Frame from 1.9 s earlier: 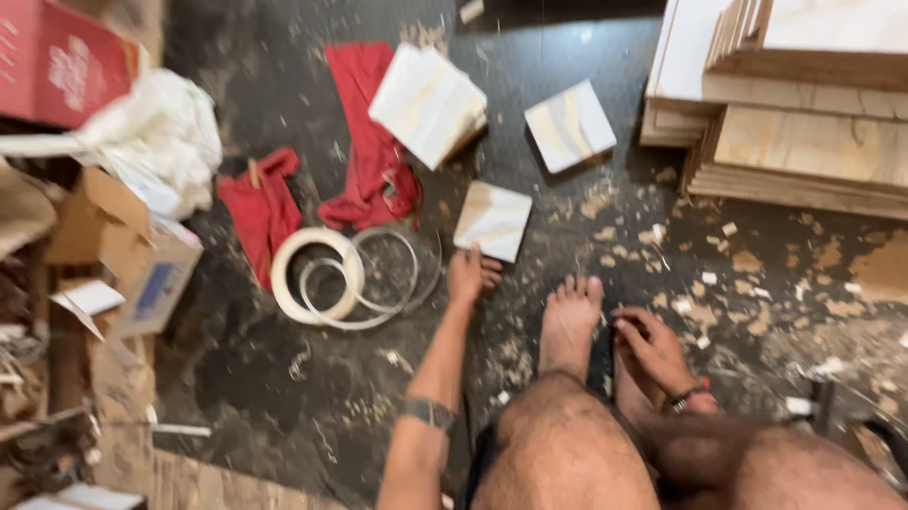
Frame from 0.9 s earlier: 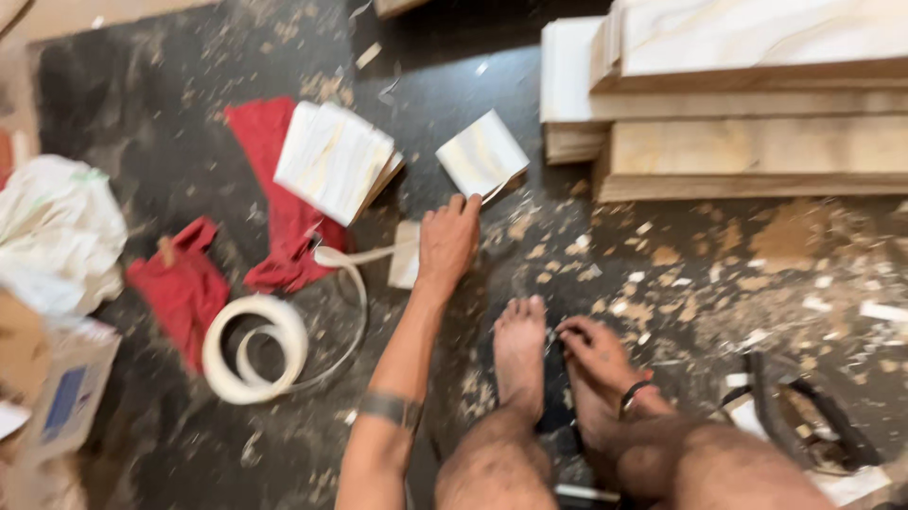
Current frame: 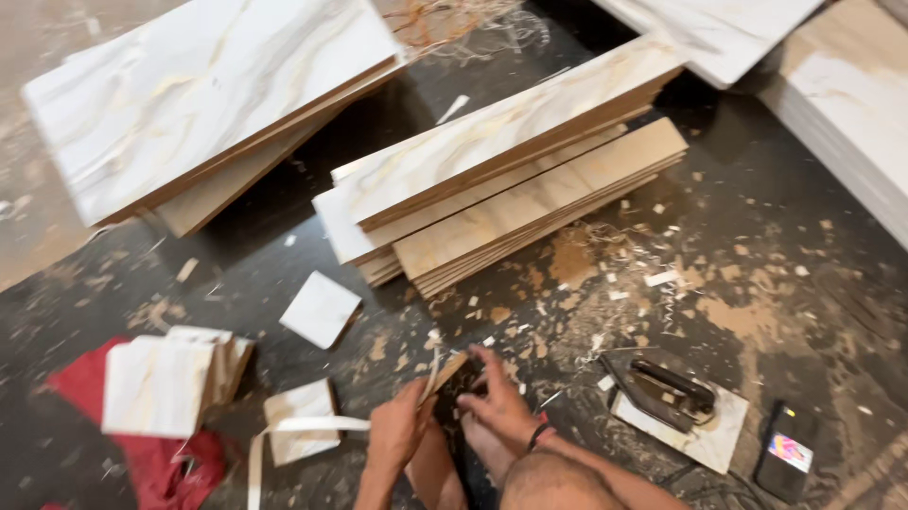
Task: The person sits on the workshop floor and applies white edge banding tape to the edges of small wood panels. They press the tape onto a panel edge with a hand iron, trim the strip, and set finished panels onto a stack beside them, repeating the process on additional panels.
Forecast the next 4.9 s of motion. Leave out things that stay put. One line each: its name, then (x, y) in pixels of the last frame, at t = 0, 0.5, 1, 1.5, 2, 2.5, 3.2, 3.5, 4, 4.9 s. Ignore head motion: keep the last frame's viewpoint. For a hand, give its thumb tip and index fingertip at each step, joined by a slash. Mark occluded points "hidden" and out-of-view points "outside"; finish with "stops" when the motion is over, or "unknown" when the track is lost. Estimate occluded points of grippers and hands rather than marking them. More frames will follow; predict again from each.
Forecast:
white edge banding tape: (272, 428) (278, 435) (278, 428) (276, 458) (278, 460) (269, 469) (267, 477) (268, 476) (272, 496) outside
small square marble-patterned panel: (445, 375) (446, 375) (437, 375) (435, 379) (433, 378) (446, 372) (451, 372) (445, 375) (423, 393) (442, 390)
black-handled hand iron: (660, 392) (660, 392) (660, 392) (660, 392) (660, 392) (660, 392) (612, 355) (491, 356) (432, 372) (446, 370)
left hand: (428, 406)/(424, 382) (435, 397)/(430, 371) (429, 387)/(426, 363) (435, 386)/(420, 360) (427, 389)/(421, 371) (436, 388)/(429, 371) (444, 379)/(439, 367) (443, 379)/(436, 367) (431, 392)/(422, 373) (450, 391)/(446, 377)
right hand: (462, 396)/(473, 351) (462, 372)/(455, 353) (447, 372)/(436, 354) (451, 371)/(439, 359) (456, 372)/(446, 358) (512, 360)/(504, 336) (623, 332)/(631, 329) (505, 323)/(511, 313) (437, 343)/(448, 324) (457, 339)/(465, 322)

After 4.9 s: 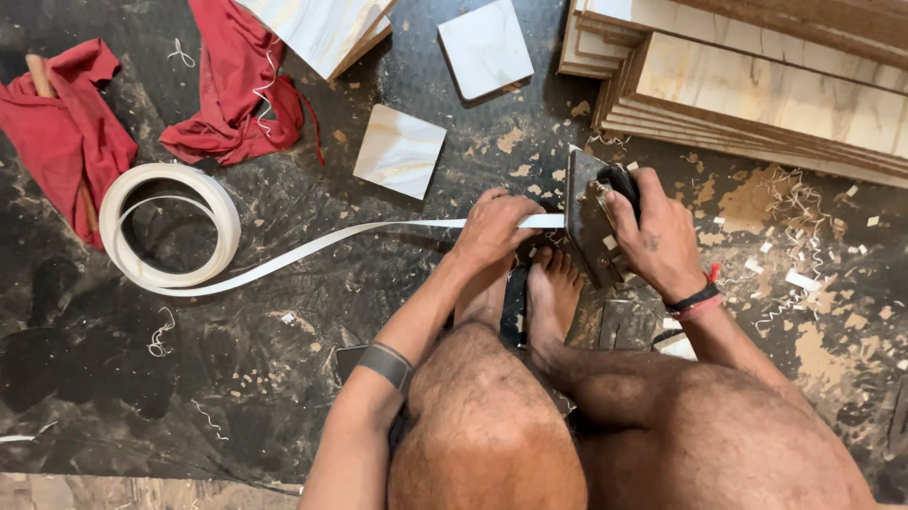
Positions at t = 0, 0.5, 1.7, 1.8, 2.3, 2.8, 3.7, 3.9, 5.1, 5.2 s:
white edge banding tape: (348, 232) (343, 232) (368, 208) (369, 208) (371, 204) (372, 206) (364, 231) (370, 230) (363, 215) (363, 215)
small square marble-patterned panel: (539, 224) (517, 225) (499, 226) (499, 226) (497, 221) (493, 221) (566, 218) (569, 221) (554, 223) (554, 223)
black-handled hand iron: (599, 214) (571, 214) (586, 216) (585, 216) (591, 216) (582, 214) (706, 293) (712, 351) (734, 361) (734, 361)
left hand: (536, 229)/(541, 215) (518, 236)/(516, 215) (505, 228)/(506, 209) (506, 229)/(506, 209) (490, 227)/(490, 209) (497, 225)/(499, 205) (540, 241)/(540, 207) (544, 235)/(544, 214) (533, 231)/(538, 212) (533, 232)/(539, 212)
right hand: (612, 192)/(628, 182) (577, 193)/(593, 181) (547, 195)/(566, 182) (547, 196)/(565, 182) (541, 194)/(559, 183) (540, 196)/(552, 178) (705, 285)/(709, 285) (712, 349)/(713, 346) (588, 236)/(591, 221) (588, 236)/(590, 221)

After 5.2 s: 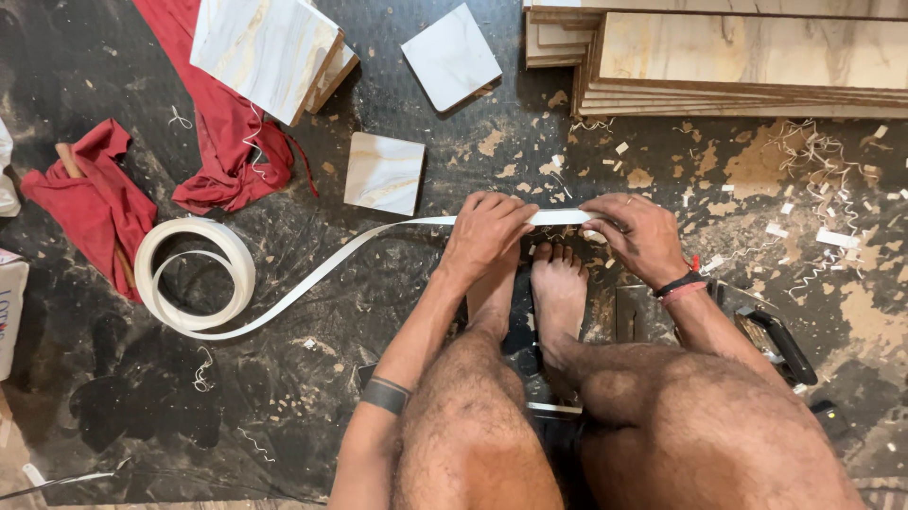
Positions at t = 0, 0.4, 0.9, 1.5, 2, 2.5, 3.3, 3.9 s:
white edge banding tape: (362, 238) (359, 239) (367, 238) (359, 246) (373, 231) (377, 227) stops
left hand: (530, 229)/(534, 208) (529, 240)/(528, 217) (531, 242)/(531, 221) (532, 233)/(536, 216) (528, 240)/(532, 222) (533, 237)/(536, 216) (539, 234)/(540, 214) (523, 239)/(521, 229)
right hand: (587, 225)/(587, 210) (534, 195)/(550, 197) (546, 192)/(570, 203) (525, 186)/(550, 190) (543, 194)/(562, 191) (626, 176)/(607, 184) (612, 218)/(624, 222) (505, 199)/(523, 201)

